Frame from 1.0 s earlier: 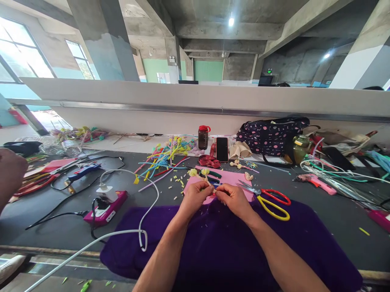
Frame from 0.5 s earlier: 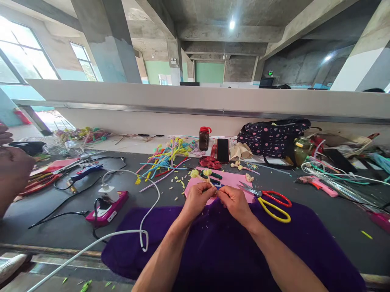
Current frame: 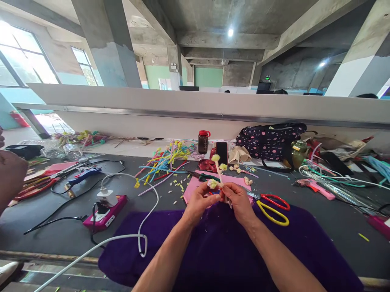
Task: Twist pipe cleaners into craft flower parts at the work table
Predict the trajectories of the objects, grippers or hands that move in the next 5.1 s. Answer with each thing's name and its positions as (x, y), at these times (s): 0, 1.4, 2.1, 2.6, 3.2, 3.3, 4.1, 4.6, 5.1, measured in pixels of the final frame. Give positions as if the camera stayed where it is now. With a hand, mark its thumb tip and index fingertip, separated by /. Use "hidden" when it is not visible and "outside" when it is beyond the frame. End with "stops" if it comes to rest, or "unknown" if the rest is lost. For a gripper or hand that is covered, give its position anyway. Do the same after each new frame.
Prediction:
pipe cleaner sprig with three yellow buds: (219, 178) (226, 199) (215, 189) (217, 221) (221, 211) (223, 210) (222, 221) (225, 216) (224, 210)
left hand: (220, 196)/(220, 186) (226, 206)/(226, 207) (222, 200)/(224, 207) (227, 196)/(229, 193) (231, 199)/(230, 204) (232, 199)/(231, 203) (236, 205)/(234, 209) (237, 200)/(234, 205) (237, 198)/(233, 202)
right hand: (224, 187)/(221, 192) (226, 188)/(223, 187) (231, 190)/(227, 190) (230, 209)/(226, 209) (235, 206)/(228, 197) (236, 202)/(231, 198) (238, 201)/(239, 205) (237, 196)/(237, 199) (240, 198)/(237, 197)

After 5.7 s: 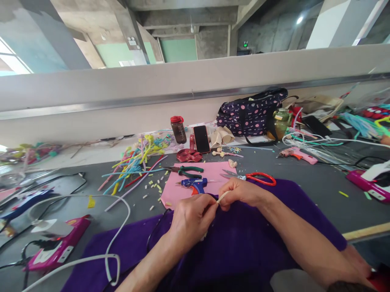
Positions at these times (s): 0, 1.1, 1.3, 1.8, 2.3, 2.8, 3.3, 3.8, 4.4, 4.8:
pipe cleaner sprig with three yellow buds: (216, 204) (204, 212) (206, 213) (208, 216) (209, 209) (202, 212) (204, 215) (205, 222) (200, 218) (203, 223)
left hand: (218, 207)/(218, 211) (210, 195)/(213, 201) (212, 197)/(215, 202) (217, 197)/(216, 202) (212, 194)/(218, 199) (211, 196)/(210, 200) (213, 199)/(210, 202) (216, 197)/(215, 200) (210, 199)/(211, 204) (215, 200)/(211, 202)
right hand: (221, 205)/(223, 209) (215, 198)/(210, 190) (216, 198)/(214, 194) (214, 189)/(217, 192) (218, 188)/(219, 191) (216, 199)/(207, 185) (215, 198)/(214, 198) (215, 191)/(221, 196) (215, 201)/(210, 195) (216, 199)/(216, 198)

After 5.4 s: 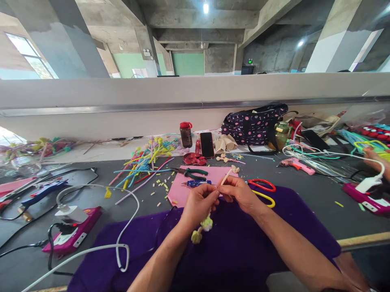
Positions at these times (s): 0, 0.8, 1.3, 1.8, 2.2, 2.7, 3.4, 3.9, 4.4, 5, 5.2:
pipe cleaner sprig with three yellow buds: (208, 217) (208, 215) (206, 231) (209, 214) (215, 210) (220, 210) (217, 208) (216, 207) (216, 206) (212, 201) (207, 197)
left hand: (219, 193)/(218, 197) (218, 199)/(215, 202) (218, 200)/(217, 204) (218, 194)/(216, 198) (220, 199)/(221, 204) (225, 202)/(221, 207) (221, 199)/(219, 204) (221, 197)/(216, 203) (222, 200)/(217, 206) (214, 192)/(216, 201) (207, 190)/(214, 188)
right hand: (220, 189)/(219, 189) (220, 196)/(220, 197) (221, 196)/(223, 200) (218, 192)/(212, 191) (224, 184)/(222, 186) (217, 182)/(222, 190) (216, 191)/(219, 195) (214, 188)/(219, 194) (226, 173)/(229, 181) (221, 189)/(215, 187) (221, 185)/(217, 186)

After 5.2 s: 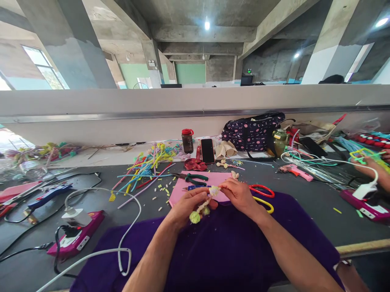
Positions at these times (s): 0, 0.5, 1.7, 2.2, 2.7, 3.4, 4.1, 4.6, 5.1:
pipe cleaner sprig with three yellow buds: (208, 201) (209, 195) (206, 193) (208, 192) (204, 194) (202, 193) (217, 208) (217, 210) (215, 210)
left hand: (208, 193)/(214, 193) (210, 198)/(211, 190) (209, 192)/(209, 198) (212, 196)/(210, 204) (209, 192)/(209, 197) (206, 191)/(206, 199) (223, 215)/(220, 222) (220, 201)/(221, 210) (217, 197)/(218, 204)
right hand: (222, 190)/(218, 190) (216, 199)/(214, 201) (210, 204)/(209, 209) (215, 198)/(214, 194) (212, 201)/(212, 200) (205, 214)/(206, 217) (222, 192)/(220, 193) (221, 190)/(220, 190) (218, 193)/(216, 194)

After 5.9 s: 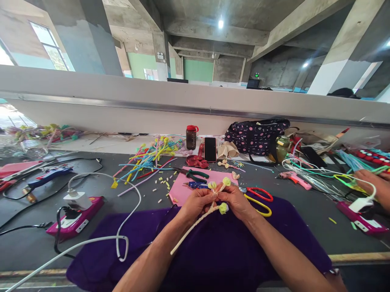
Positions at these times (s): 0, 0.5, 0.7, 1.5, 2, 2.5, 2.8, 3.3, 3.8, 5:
pipe cleaner sprig with three yellow buds: (213, 208) (213, 201) (213, 203) (216, 203) (216, 204) (219, 199) (218, 203) (217, 209) (206, 193) (214, 191)
left hand: (217, 194)/(216, 201) (215, 192)/(220, 200) (217, 197)/(218, 204) (218, 199)/(217, 203) (218, 198)/(220, 204) (220, 200)/(219, 207) (219, 196)/(222, 204) (221, 199)/(218, 200) (204, 185)/(208, 186) (215, 191)/(219, 191)
right hand: (217, 195)/(216, 194) (221, 190)/(220, 187) (221, 191)/(220, 188) (222, 191)/(221, 189) (223, 190)/(222, 188) (225, 185)/(223, 184) (225, 186)/(223, 186) (218, 192)/(219, 194) (212, 199)/(209, 203) (221, 186)/(217, 191)

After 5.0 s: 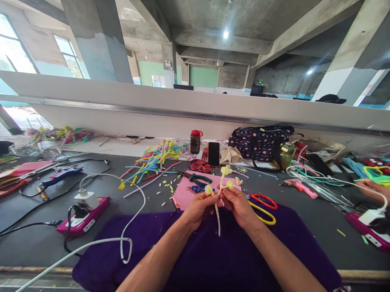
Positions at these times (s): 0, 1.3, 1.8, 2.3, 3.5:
pipe cleaner sprig with three yellow buds: (218, 196) (229, 207) (213, 195) (214, 191) (209, 196)
left hand: (218, 196)/(223, 196) (211, 189)/(220, 193) (209, 187)/(211, 186) (208, 187)/(213, 190) (213, 194)/(214, 192)
right hand: (224, 191)/(221, 196) (225, 193)/(221, 199) (215, 203)/(215, 208) (220, 197)/(220, 202) (217, 204)/(217, 208)

